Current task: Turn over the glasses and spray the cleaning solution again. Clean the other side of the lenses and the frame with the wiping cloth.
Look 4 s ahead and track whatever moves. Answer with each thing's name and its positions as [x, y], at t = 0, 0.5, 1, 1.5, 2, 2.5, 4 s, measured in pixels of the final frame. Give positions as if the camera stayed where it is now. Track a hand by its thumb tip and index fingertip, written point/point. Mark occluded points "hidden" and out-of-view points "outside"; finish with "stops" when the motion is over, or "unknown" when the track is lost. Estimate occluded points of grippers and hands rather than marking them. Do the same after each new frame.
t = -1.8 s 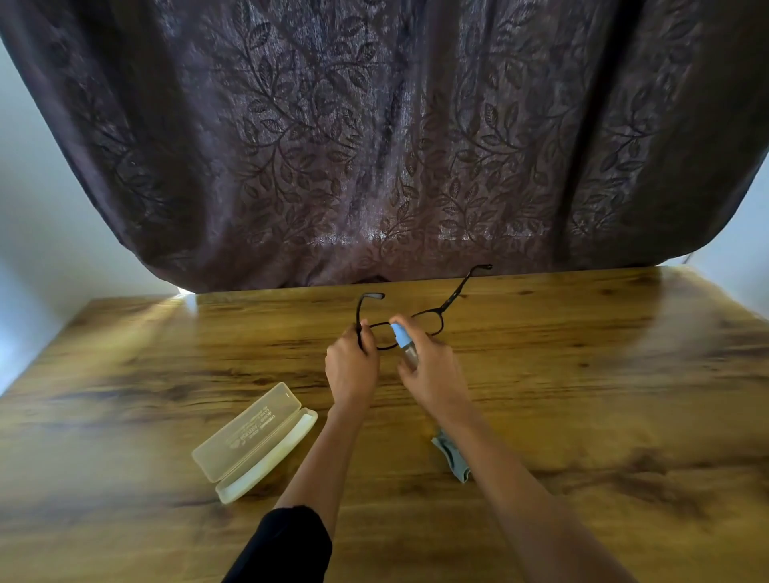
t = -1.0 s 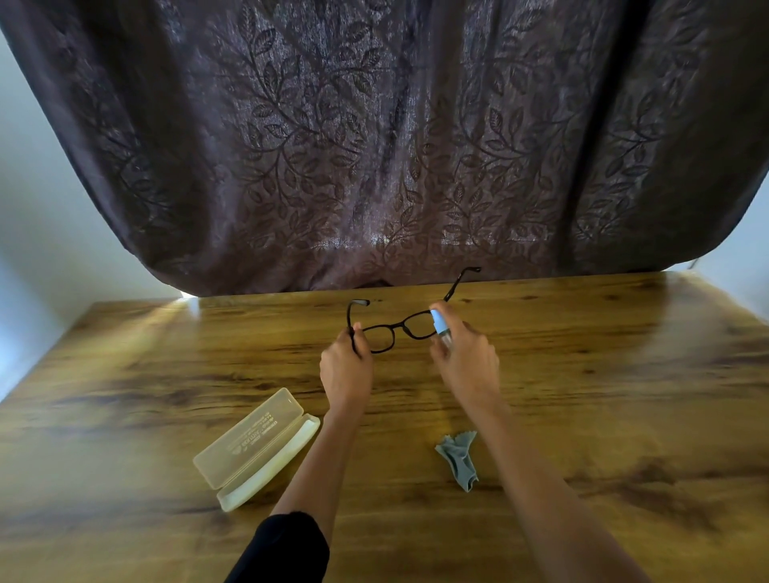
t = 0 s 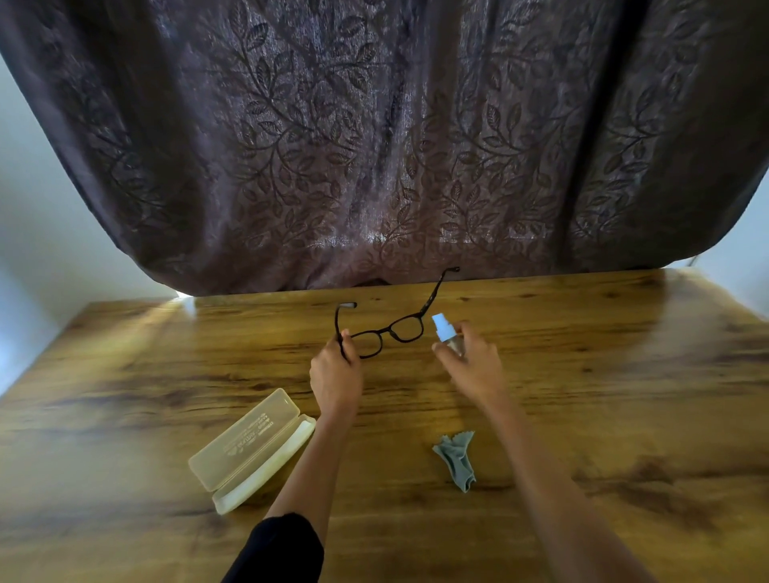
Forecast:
black-framed glasses: [384, 331] [386, 332] [391, 332] [391, 343] [380, 360] [368, 356] [370, 384]
small spray bottle with blue cap: [451, 338] [474, 355] [475, 356] [463, 371] [409, 409] [409, 400] [414, 421]
left hand: [343, 332]/[352, 354] [345, 334]/[353, 358] [349, 336]/[357, 359] [348, 343]/[354, 370] [334, 361]/[344, 385] [322, 358]/[332, 384] [323, 383]/[329, 415]
right hand: [434, 344]/[446, 325] [463, 358]/[476, 346] [469, 358]/[481, 347] [475, 386]/[488, 360] [451, 413]/[446, 379] [448, 413]/[454, 392] [439, 459]/[447, 435]

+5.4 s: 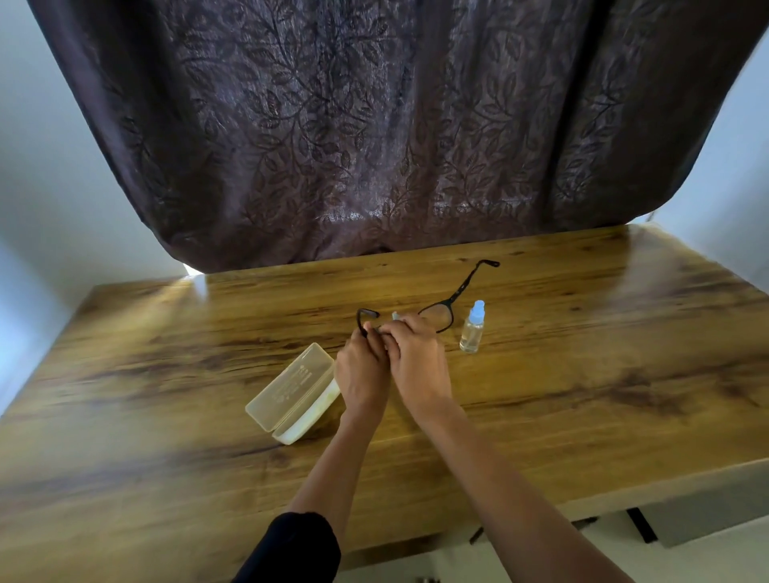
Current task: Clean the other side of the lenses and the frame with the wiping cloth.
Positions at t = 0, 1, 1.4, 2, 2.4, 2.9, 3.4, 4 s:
black-framed glasses: [418, 319] [415, 313] [415, 312] [415, 313] [413, 313] [402, 309] [406, 311] [401, 304]
grey wiping cloth: [396, 319] [388, 322] [393, 320] [389, 321] [420, 309] [422, 307] [437, 307] [414, 310]
left hand: [364, 323]/[375, 347] [368, 317]/[374, 334] [370, 313]/[378, 333] [368, 315]/[374, 330] [367, 311]/[375, 330] [352, 308]/[364, 331] [356, 310]/[371, 333] [351, 306]/[364, 331]
right hand: [383, 330]/[381, 326] [396, 323]/[393, 319] [388, 321]/[386, 318] [398, 320]/[396, 316] [414, 306]/[415, 298] [426, 309]/[423, 306] [445, 305]/[441, 301] [421, 307]/[412, 303]

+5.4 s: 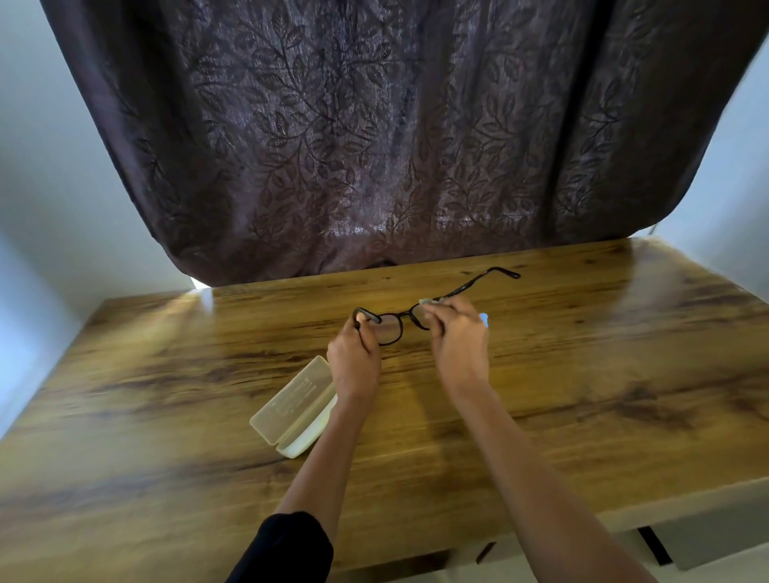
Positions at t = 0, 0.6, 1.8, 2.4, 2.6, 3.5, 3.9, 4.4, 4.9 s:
black-framed glasses: [405, 315] [403, 320] [401, 320] [371, 304] [373, 304] [386, 307] [387, 305] stops
grey wiping cloth: [428, 305] [435, 312] [424, 340] [455, 306] [435, 288] [411, 314] [408, 314] [420, 306] [429, 303]
left hand: [357, 315]/[371, 335] [357, 321]/[371, 343] [381, 305]/[383, 304] [357, 298]/[358, 315] [362, 295]/[362, 312] [378, 296]/[378, 309] [372, 298]/[376, 310] [370, 295]/[378, 307] [372, 290]/[378, 304]
right hand: [431, 311]/[427, 303] [440, 314]/[435, 307] [428, 330]/[426, 322] [462, 301]/[470, 287] [443, 284]/[447, 268] [412, 307]/[405, 296] [406, 308]/[400, 297] [418, 300]/[411, 288] [426, 295]/[420, 284]

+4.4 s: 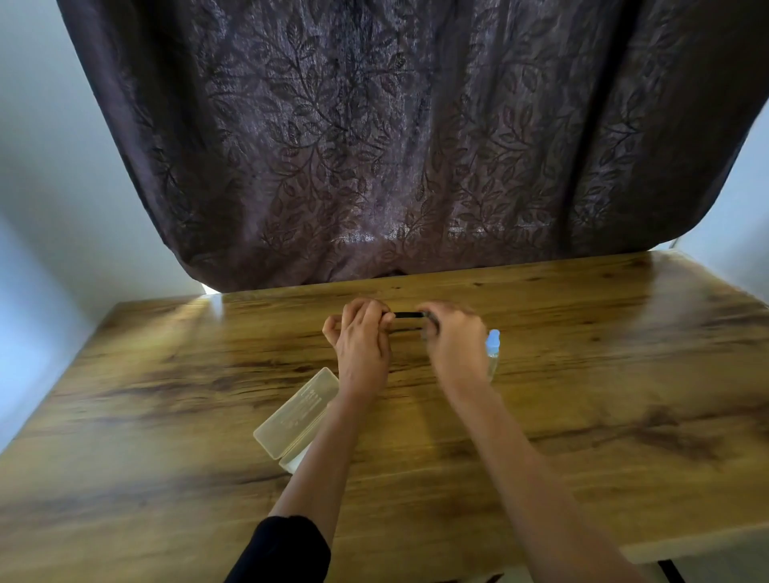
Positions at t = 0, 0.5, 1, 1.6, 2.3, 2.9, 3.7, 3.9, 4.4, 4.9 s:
black-framed glasses: [395, 319] [395, 315] [400, 319] [396, 326] [387, 323] [372, 322] [350, 377] [354, 375] [372, 325] [409, 324]
grey wiping cloth: [429, 322] [439, 319] [432, 321] [413, 330] [455, 327] [455, 317] [452, 364] [446, 358] [454, 338] [461, 337]
left hand: [378, 310]/[386, 322] [380, 305]/[386, 318] [383, 309]/[387, 322] [384, 312]/[385, 329] [367, 311]/[375, 325] [351, 305]/[362, 323] [325, 344]/[330, 345] [327, 342]/[346, 346] [345, 274]/[369, 268] [401, 306]/[400, 325]
right hand: [428, 316]/[420, 303] [436, 311]/[429, 299] [435, 316]/[425, 303] [409, 327]/[403, 311] [454, 317]/[455, 307] [453, 303]/[450, 291] [433, 314]/[415, 342] [438, 306]/[424, 335] [465, 290]/[452, 308] [473, 290]/[459, 304]

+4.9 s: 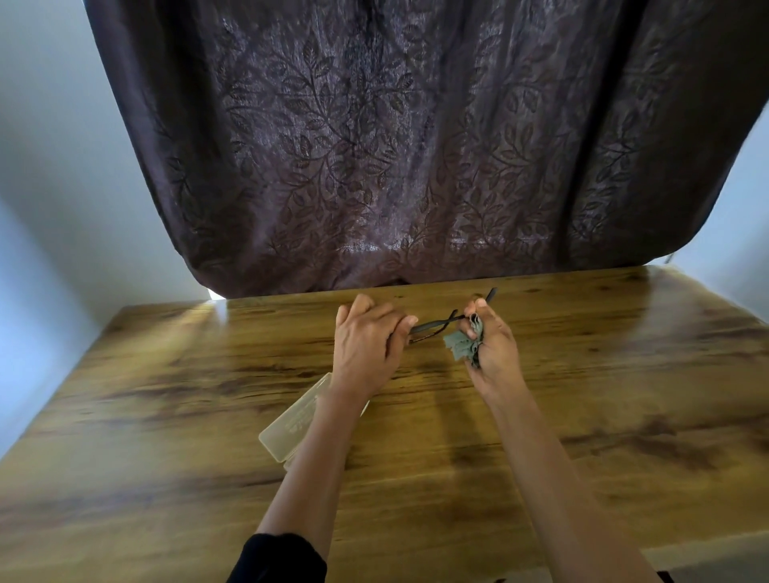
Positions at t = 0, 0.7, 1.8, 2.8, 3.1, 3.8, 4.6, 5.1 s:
black-framed glasses: [416, 329] [392, 354] [396, 333] [390, 335] [391, 336] [394, 336] [383, 343] [372, 339]
grey wiping cloth: [465, 343] [410, 331] [422, 321] [455, 323] [446, 325] [470, 321] [450, 325] [471, 384]
left hand: [409, 311]/[406, 330] [392, 307]/[390, 330] [399, 314]/[399, 319] [390, 315]/[393, 318] [390, 317]/[393, 320] [392, 312]/[396, 314] [379, 316]/[384, 322] [366, 316]/[371, 318]
right hand: [477, 298]/[464, 311] [404, 335]/[399, 309] [429, 329]/[421, 313] [459, 328]/[446, 309] [450, 327]/[441, 313] [475, 324]/[459, 309] [461, 330]/[449, 309] [476, 385]/[472, 365]

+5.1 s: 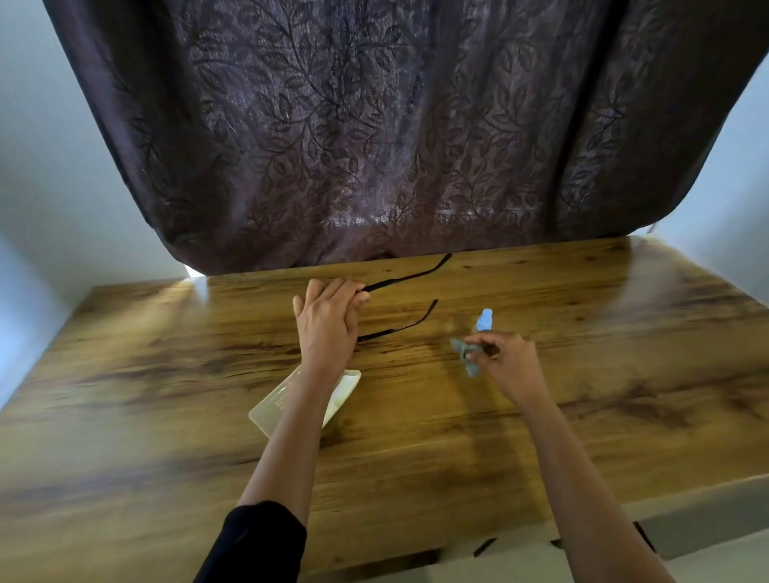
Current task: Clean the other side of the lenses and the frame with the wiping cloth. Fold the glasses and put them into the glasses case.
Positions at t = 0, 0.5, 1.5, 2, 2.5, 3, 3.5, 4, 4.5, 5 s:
black-framed glasses: [363, 313] [360, 313] [401, 320] [396, 323] [401, 327] [412, 331] [420, 320] [418, 312] [372, 302] [340, 310]
grey wiping cloth: [466, 355] [468, 398] stops
left hand: [356, 289]/[361, 291] [343, 279]/[353, 288] [355, 298]/[357, 281] [350, 304]/[346, 286] [354, 308]/[358, 277] [370, 319]/[380, 304] [370, 312]/[378, 307] [364, 300]/[370, 303] [277, 339]/[277, 334] [255, 401]/[234, 406]
right hand: [468, 356]/[464, 336] [464, 367]/[458, 353] [458, 314]/[462, 295] [438, 331]/[432, 317] [446, 330]/[439, 320] [456, 330]/[456, 323] [471, 305]/[462, 302] [463, 308]/[453, 301] [412, 298]/[407, 295] [378, 301]/[374, 300]

